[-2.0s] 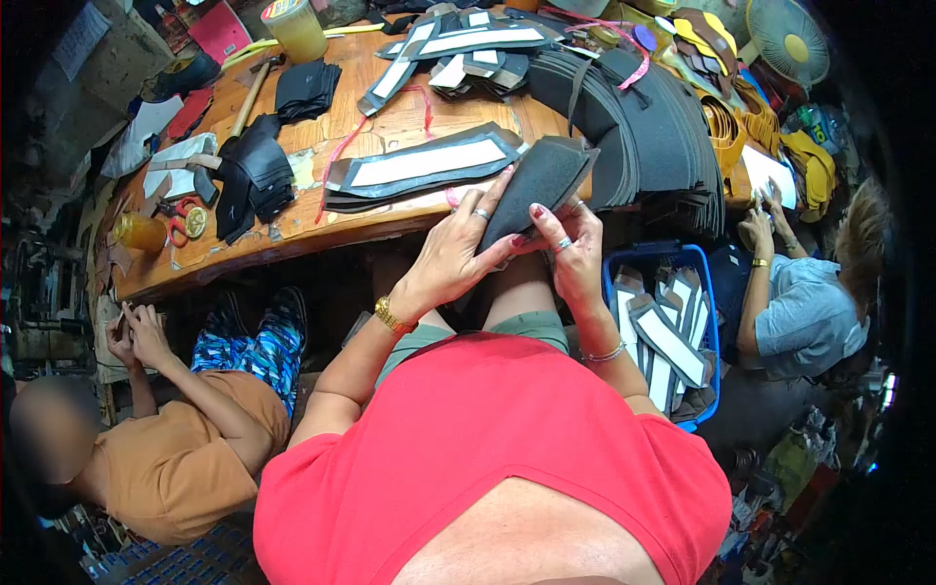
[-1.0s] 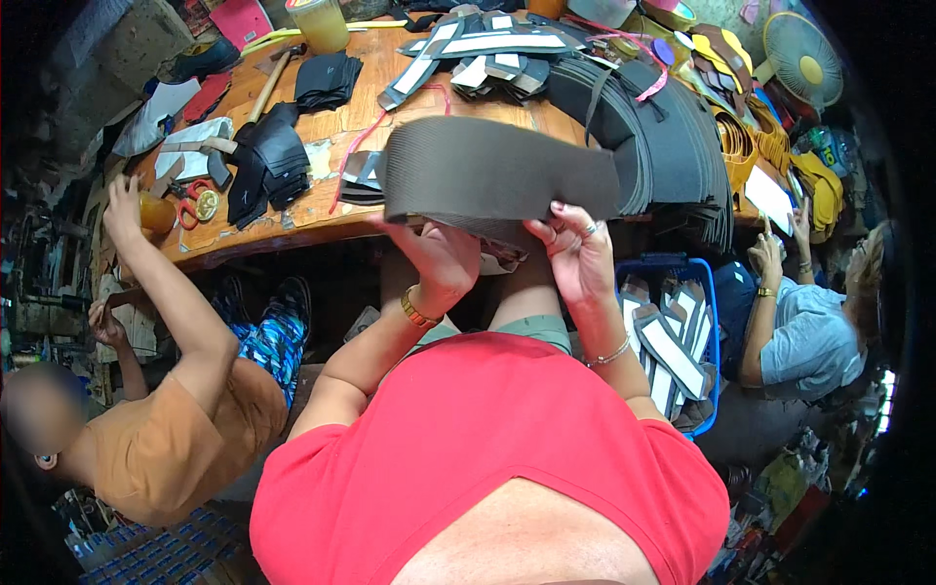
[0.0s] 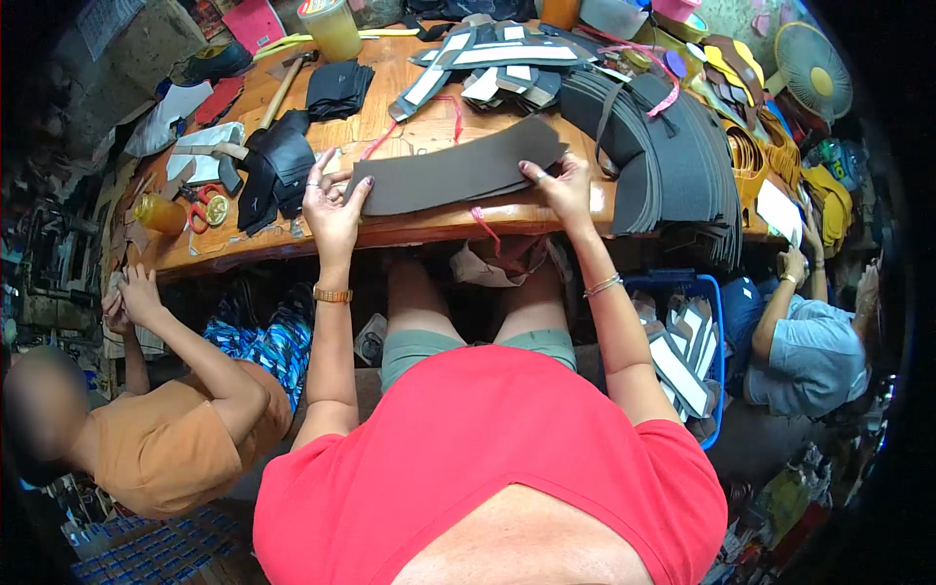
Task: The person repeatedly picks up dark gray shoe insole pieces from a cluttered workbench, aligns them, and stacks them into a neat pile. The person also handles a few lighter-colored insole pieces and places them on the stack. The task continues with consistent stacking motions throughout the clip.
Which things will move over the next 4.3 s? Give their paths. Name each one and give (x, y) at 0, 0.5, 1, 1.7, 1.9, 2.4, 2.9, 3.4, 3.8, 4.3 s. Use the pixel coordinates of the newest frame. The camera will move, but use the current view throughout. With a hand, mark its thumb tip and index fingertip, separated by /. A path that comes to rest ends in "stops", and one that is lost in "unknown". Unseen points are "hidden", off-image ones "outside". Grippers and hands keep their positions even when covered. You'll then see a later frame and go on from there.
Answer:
dark gray insole piece: (456, 167) (460, 174) (545, 257) (600, 253) (624, 263) (681, 245) (704, 238) (644, 112) (439, 99) (453, 164)
dark piece with white strip: (512, 54) (518, 51) (521, 43) (507, 56) (511, 53) (486, 135) (467, 168) (464, 163) (445, 165) hidden
left hand: (371, 182)/(335, 149) (477, 68)/(485, 35) (476, 56)/(500, 26) (493, 83)/(498, 63) (489, 64)/(501, 59) (451, 122)/(470, 111) (464, 193)/(465, 144) (452, 203)/(458, 145) (283, 170)/(367, 93) (381, 175)/(363, 142)
right hand: (524, 164)/(531, 158) (525, 180)/(533, 172) (607, 280)/(610, 266) (662, 282)/(673, 271) (670, 290)/(682, 283) (739, 288)/(749, 289) (750, 279)/(763, 278) (661, 145)/(685, 125) (523, 103)/(531, 88) (531, 164)/(554, 139)

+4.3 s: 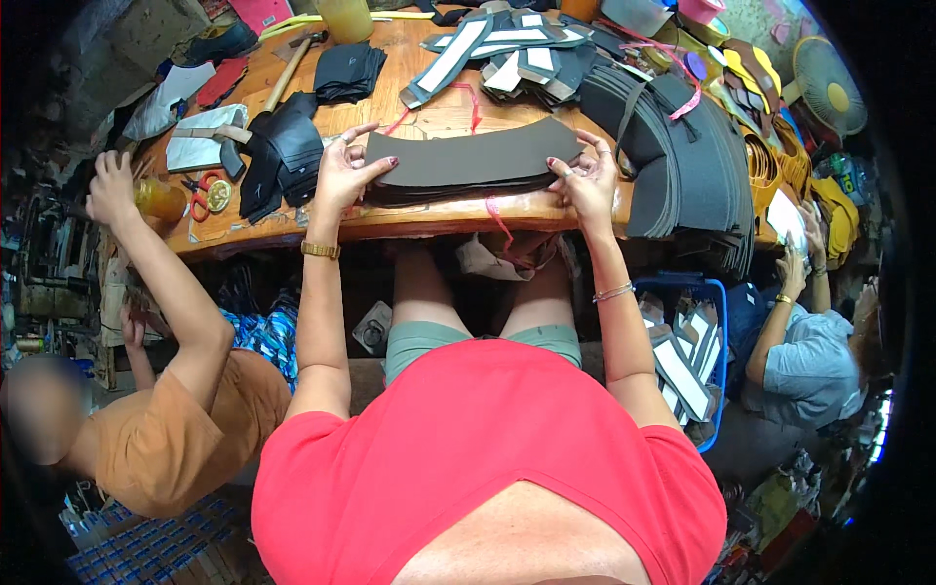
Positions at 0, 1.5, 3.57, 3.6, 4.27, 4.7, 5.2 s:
dark piece with white strip: (448, 60) (497, 154) (474, 158) (474, 158) hidden hidden hidden
dark gray insole piece: hidden hidden (490, 136) (492, 131) (470, 164) (473, 158) (494, 162)
dark gray insole piece: hidden (721, 167) (500, 125) (501, 121) (479, 154) (533, 57) (729, 167)
left hand: (395, 162)/(376, 127) (444, 189)/(461, 138) (413, 119)/(427, 88) (415, 125)/(427, 89) (376, 139)/(376, 128) (376, 154)/(367, 128) (489, 59)/(485, 28)
right hand: (550, 160)/(575, 136) (693, 147)/(722, 145) (558, 169)/(549, 144) (560, 162)/(550, 136) (493, 193)/(489, 170) (584, 126)/(588, 96) (698, 219)/(721, 208)

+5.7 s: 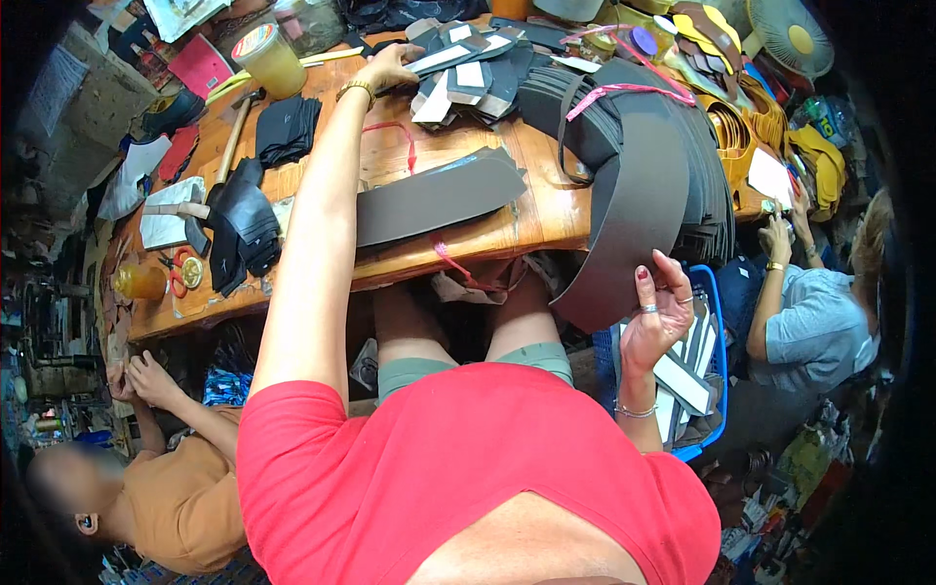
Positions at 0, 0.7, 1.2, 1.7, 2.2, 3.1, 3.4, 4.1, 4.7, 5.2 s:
dark gray insole piece: (641, 197) (617, 237) (533, 253) (407, 221) (395, 213) (406, 200) (406, 200) (406, 200) hidden hidden
dark piece with white strip: (436, 60) (420, 190) (417, 201) hidden hidden hidden hidden hidden hidden hidden
dark piece with white strip: (475, 51) (475, 51) (475, 51) (475, 51) (475, 51) (475, 51) (463, 57) (424, 87) (409, 192) (417, 194)
dark gray insole piece: hidden hidden hidden hidden hidden hidden hidden hidden (654, 130) (687, 167)
left hand: (414, 80)/(422, 51) (402, 210)/(417, 165) (420, 219)/(414, 164) (364, 203)/(363, 162) (348, 201)/(344, 185) (400, 124)/(389, 84) (420, 91)/(432, 46) (362, 138)/(378, 77) (381, 233)/(384, 171) (407, 234)/(393, 151)
right hand: (637, 273)/(655, 253) (632, 271)/(648, 252) (573, 244)/(593, 206) (429, 227)/(444, 182) (476, 200)/(468, 142) (469, 197)/(446, 119) (512, 233)/(510, 201) (659, 128)/(687, 120) (667, 124)/(683, 108) (711, 165)/(710, 143)

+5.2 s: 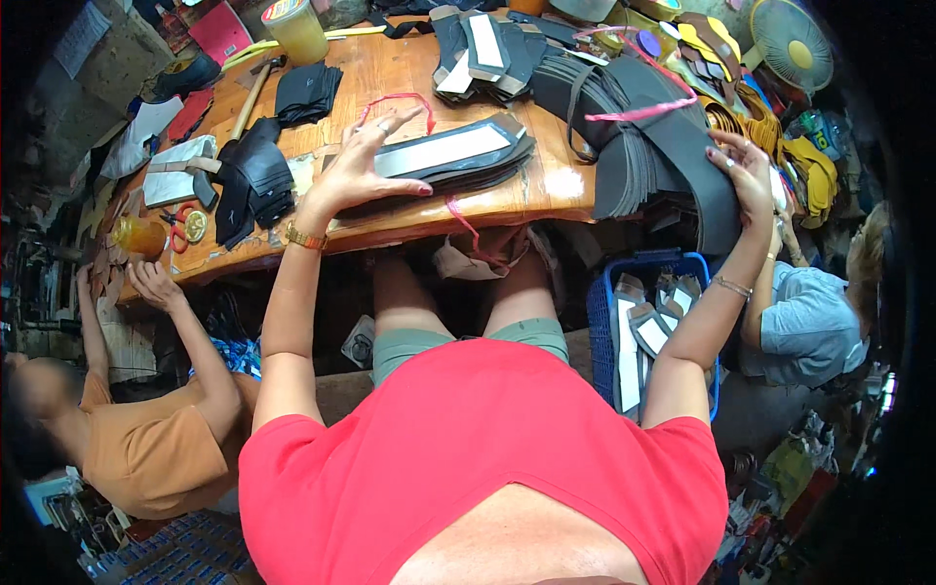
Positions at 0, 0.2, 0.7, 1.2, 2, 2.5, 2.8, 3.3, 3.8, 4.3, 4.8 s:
dark piece with white strip: (439, 151) (446, 150) (386, 166) (386, 166) hidden hidden hidden hidden hidden hidden hidden
dark gray insole piece: (687, 168) (703, 121) (484, 191) (468, 194) (452, 142) (427, 141) (428, 146) (417, 151) stops
dark gray insole piece: (684, 154) (695, 104) (478, 183) (459, 192) (386, 185) (322, 172) (334, 161) (239, 191) (310, 182) (328, 216) (383, 243)
dark piece with white strip: (486, 41) (486, 41) (486, 41) (486, 41) (486, 41) (486, 41) (486, 41) (482, 37) (488, 38) (486, 39) (459, 54)
left hand: (423, 190)/(417, 113) (464, 191)/(466, 117) (442, 154)/(455, 151) (456, 160)/(448, 129) (349, 169)/(365, 156) (308, 137)/(304, 147) (316, 139)/(312, 148) (208, 205)/(205, 183) (279, 179)/(286, 154) (299, 208)/(320, 191) (390, 175)/(399, 139)
right hand: (707, 152)/(706, 133) (717, 69)/(711, 47) (517, 198)/(515, 156) (518, 172)/(499, 161) (492, 127)/(481, 128) (516, 122)/(524, 105) (515, 130)/(532, 96) (479, 65)/(511, 39) (489, 65)/(520, 62) (500, 62)/(522, 49) (490, 67)/(499, 48)

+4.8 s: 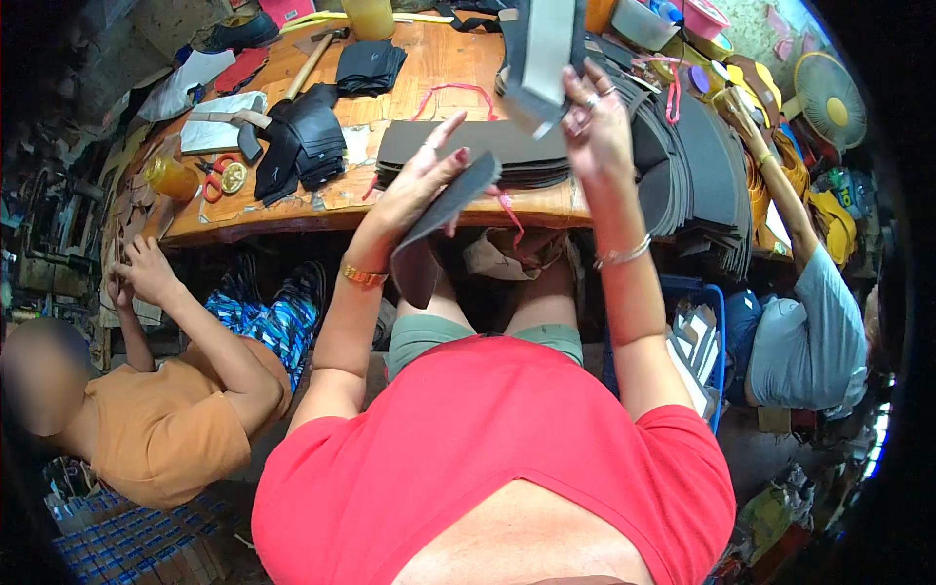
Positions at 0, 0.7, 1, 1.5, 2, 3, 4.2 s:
dark gray insole piece: (439, 219) (380, 171) (385, 167) (355, 160) (309, 56) (454, 18) (518, 137)
dark piece with white strip: (546, 56) (494, 128) (492, 137) stops
dark piece with white strip: hidden (580, 66) (580, 66) (576, 65) (577, 73) (641, 107) (623, 96)
left hand: (462, 153)/(469, 123) (404, 133)/(405, 144) (400, 135)/(389, 137) (319, 159)/(336, 115) (225, 41)/outside outside (520, 167)/(539, 103)
right hand: (568, 75)/(576, 59) (574, 120)/(586, 101) (569, 131)/(587, 107) (569, 70)/(586, 63) (579, 60)/(586, 56) (650, 134)/(655, 107) (626, 145)/(641, 119)

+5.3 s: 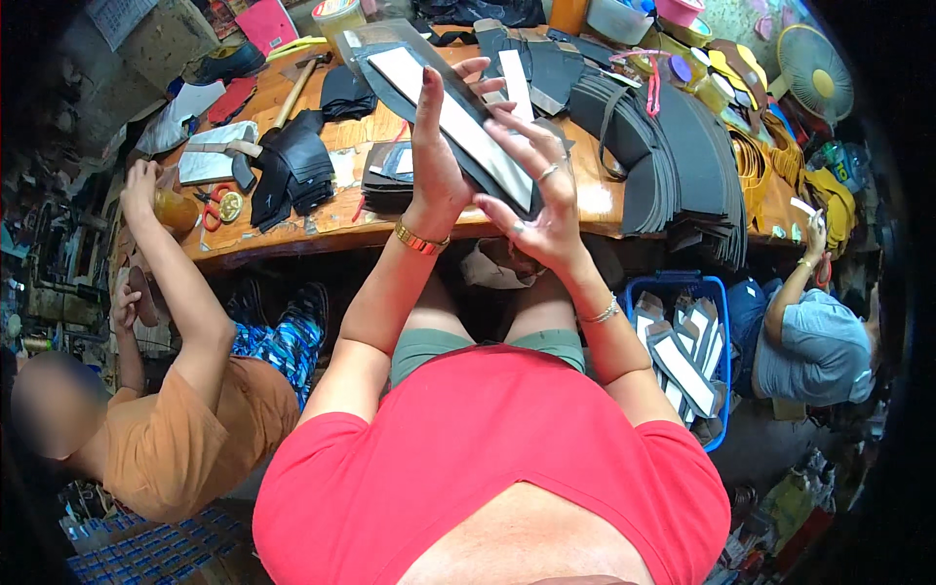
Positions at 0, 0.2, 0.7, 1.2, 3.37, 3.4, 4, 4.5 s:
dark gray insole piece: (439, 139) (438, 145) (439, 141) (457, 167) hidden hidden hidden hidden
dark piece with white strip: (443, 120) (450, 127) (446, 124) (452, 152) hidden hidden hidden hidden
stack of insole pieces: (392, 186) (392, 186) (392, 186) (459, 177) (448, 118) (450, 117) (448, 123) (453, 125)
left hand: (414, 74)/(480, 65) (391, 89)/(475, 72) (389, 103)/(362, 71) (405, 159)/(379, 115) (459, 144)/(444, 81) (462, 145)/(446, 84) (464, 133)/(460, 77) (479, 133)/(478, 105)
right hand: (476, 203)/(494, 126) (468, 227)/(517, 109) (525, 166)/(492, 103) (499, 164)/(488, 129) (502, 116)/(507, 83) (514, 117)/(519, 92) (545, 191)/(549, 173) (573, 186)/(566, 169)

